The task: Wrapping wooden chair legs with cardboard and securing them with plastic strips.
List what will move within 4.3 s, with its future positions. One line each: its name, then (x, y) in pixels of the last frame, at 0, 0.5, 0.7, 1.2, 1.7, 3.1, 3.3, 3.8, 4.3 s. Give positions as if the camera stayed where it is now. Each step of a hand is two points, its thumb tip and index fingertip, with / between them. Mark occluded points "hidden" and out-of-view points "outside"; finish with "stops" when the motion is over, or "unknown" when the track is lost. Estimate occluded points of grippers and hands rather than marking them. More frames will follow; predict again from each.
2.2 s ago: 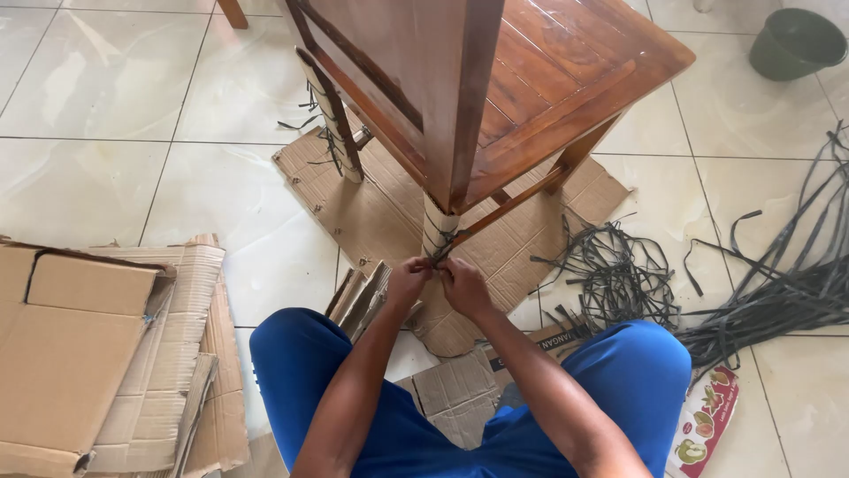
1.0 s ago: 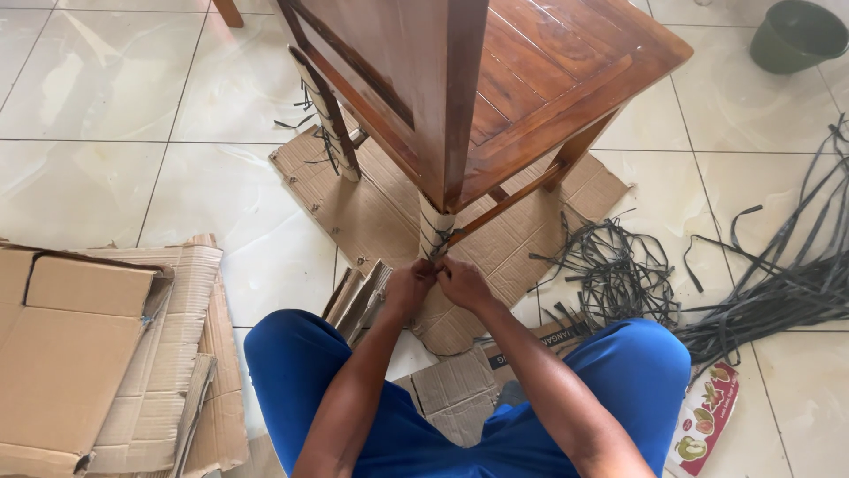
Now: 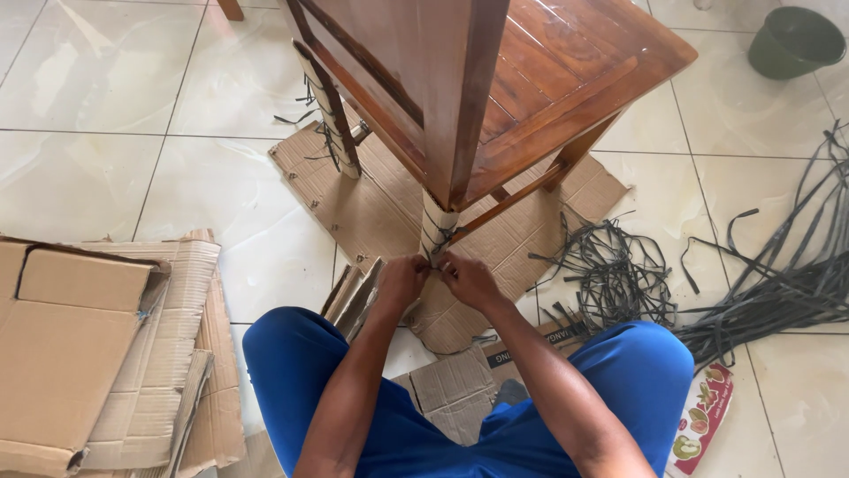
right hand: (444, 276)/(440, 267) (447, 265)/(448, 261) (457, 259)/(460, 256) (465, 250)/(472, 253) (462, 266)/(451, 259) (433, 268)/(431, 263) (437, 264)/(434, 261) (437, 264)/(437, 259) (432, 271)/(431, 262)

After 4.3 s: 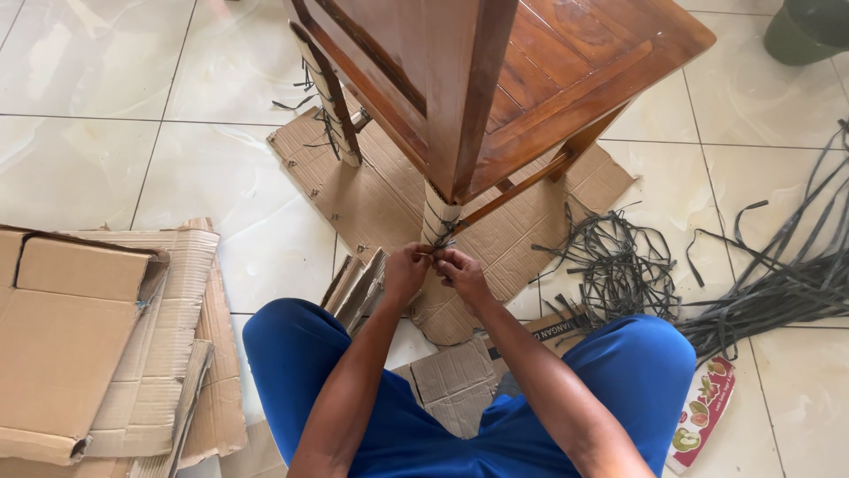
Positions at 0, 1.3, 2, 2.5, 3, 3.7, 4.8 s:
black plastic strip: hidden hidden hidden hidden (547, 264) (501, 253) (465, 275)
left hand: (429, 259)/(432, 252) (433, 249)/(430, 243) (451, 272)/(450, 266) (482, 287)/(481, 281) (482, 293)/(480, 288) (474, 271)/(471, 281) (462, 296)/(466, 289)
right hand: (439, 264)/(437, 254) (437, 278)/(438, 276) (463, 293)/(461, 289) (514, 291)/(522, 280) (524, 279)/(531, 267) (479, 286)/(474, 279) (465, 283)/(466, 285)

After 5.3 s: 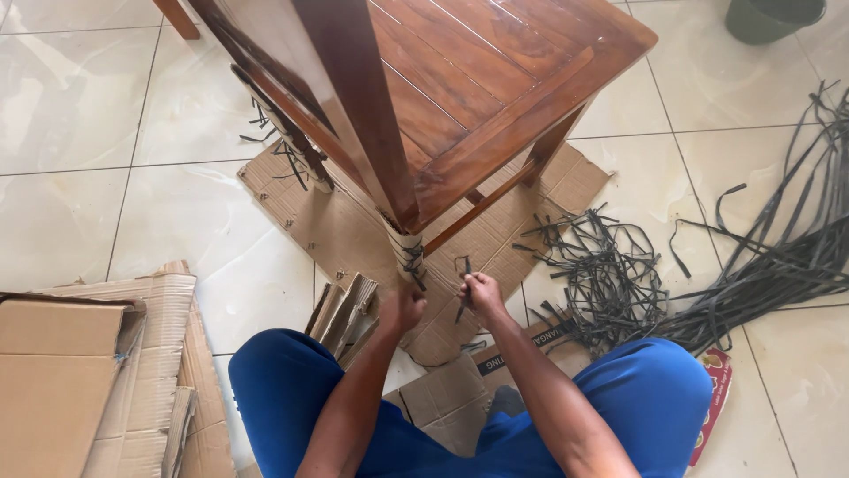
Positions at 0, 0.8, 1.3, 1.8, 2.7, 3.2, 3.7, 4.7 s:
black plastic strip: (464, 287) (427, 284) (417, 278) (427, 293) (418, 300) (416, 302) (417, 297) (411, 293)
left hand: (425, 303)/(424, 298) (412, 293)/(411, 283) (396, 274)/(398, 279) (399, 294)/(397, 294) (421, 301)/(416, 299) (417, 304)/(414, 302) (417, 305)/(420, 302) (392, 280)/(407, 286)
right hand: (469, 275)/(466, 276) (435, 290)/(428, 281) (435, 286)/(430, 279) (439, 305)/(436, 300) (423, 318)/(422, 319) (419, 302)/(418, 298) (417, 294)/(419, 291) (420, 295)/(420, 293)

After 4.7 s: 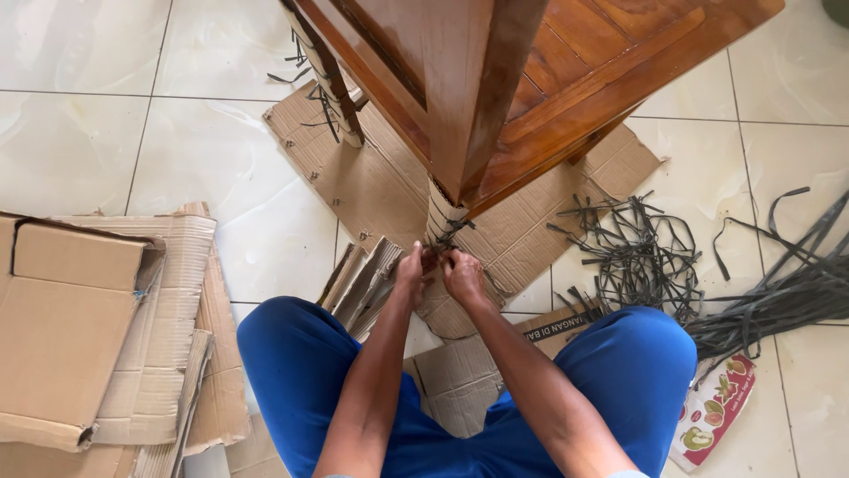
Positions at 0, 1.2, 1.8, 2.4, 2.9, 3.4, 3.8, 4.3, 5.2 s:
left hand: (415, 242)/(429, 250) (424, 257)/(423, 254) (422, 247)/(422, 248) (442, 258)/(440, 257) (447, 269)/(446, 262) (438, 267)/(441, 262) (441, 266)/(440, 262) (428, 245)/(435, 249) (439, 250)/(440, 250)

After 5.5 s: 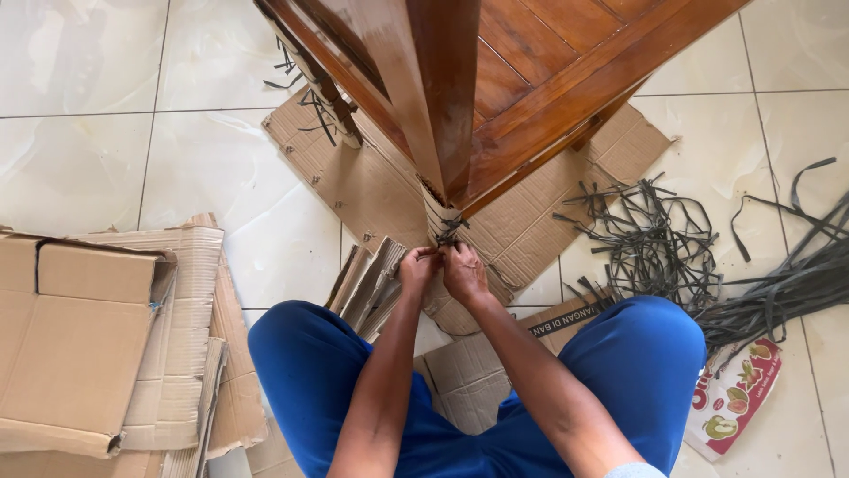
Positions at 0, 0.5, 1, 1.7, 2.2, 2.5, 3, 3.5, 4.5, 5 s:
wooden chair: (480, 74) (480, 74) (480, 74) (480, 74) (480, 74) (480, 74) (480, 74) (468, 57) (434, 37) (445, 46)
flat cardboard sheet: (478, 220) (478, 220) (478, 220) (478, 220) (478, 220) (478, 220) (478, 220) (456, 202) (432, 177) (436, 183)
black plastic strip: (439, 250) (438, 250) (436, 246) (438, 246) (439, 240) (368, 226) stops
left hand: (441, 256)/(437, 250) (436, 255)/(434, 250) (432, 249)/(429, 247) (437, 254)/(437, 247) (428, 247)/(427, 238) (408, 215)/(391, 194) (474, 174)/(373, 152) (446, 154)/(372, 109) (358, 152)/(322, 131) (335, 157)/(309, 132)
right hand: (446, 257)/(442, 254) (445, 258)/(443, 255) (445, 257)/(446, 256) (447, 256)/(442, 256) (484, 232)/(473, 239) (545, 187)/(527, 190) (602, 111)/(637, 72) (586, 108)/(612, 65) outside/(684, 11) (716, 37)/(677, 35)

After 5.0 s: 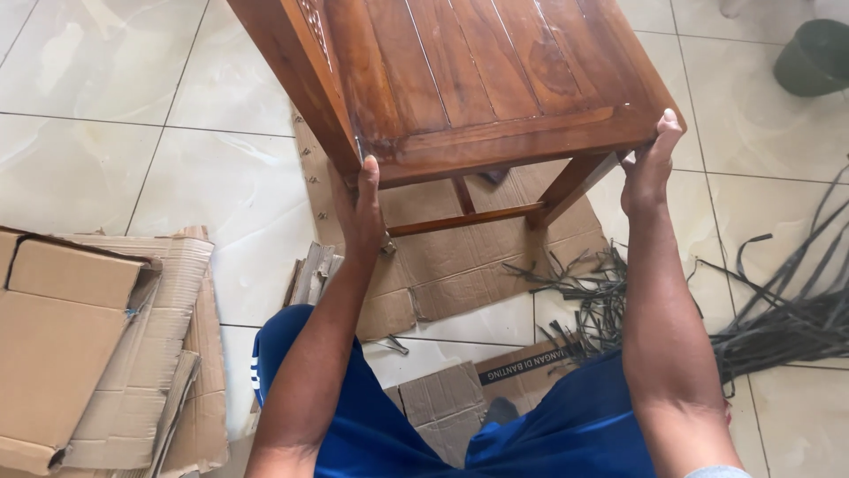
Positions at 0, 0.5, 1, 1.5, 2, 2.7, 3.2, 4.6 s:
wooden chair: (471, 90) (476, 102) (479, 106) (480, 115) stops
folded cardboard piece: (317, 275) (317, 275) (317, 275) (317, 275) (284, 286) (250, 298) (291, 311) (458, 280)
left hand: (373, 167)/(352, 146) (367, 156)/(354, 131) (355, 163)/(342, 146) (324, 215)/(325, 208) (311, 319)/(308, 316) (285, 292)/(289, 291) (336, 327)/(328, 317) (419, 272)/(426, 265)
right hand: (673, 104)/(646, 103) (671, 155)/(670, 150) (686, 185)/(664, 162) (519, 216)/(555, 198) (404, 307)/(399, 273) (419, 324)/(419, 305) (423, 329)/(423, 314) (502, 284)/(502, 272)

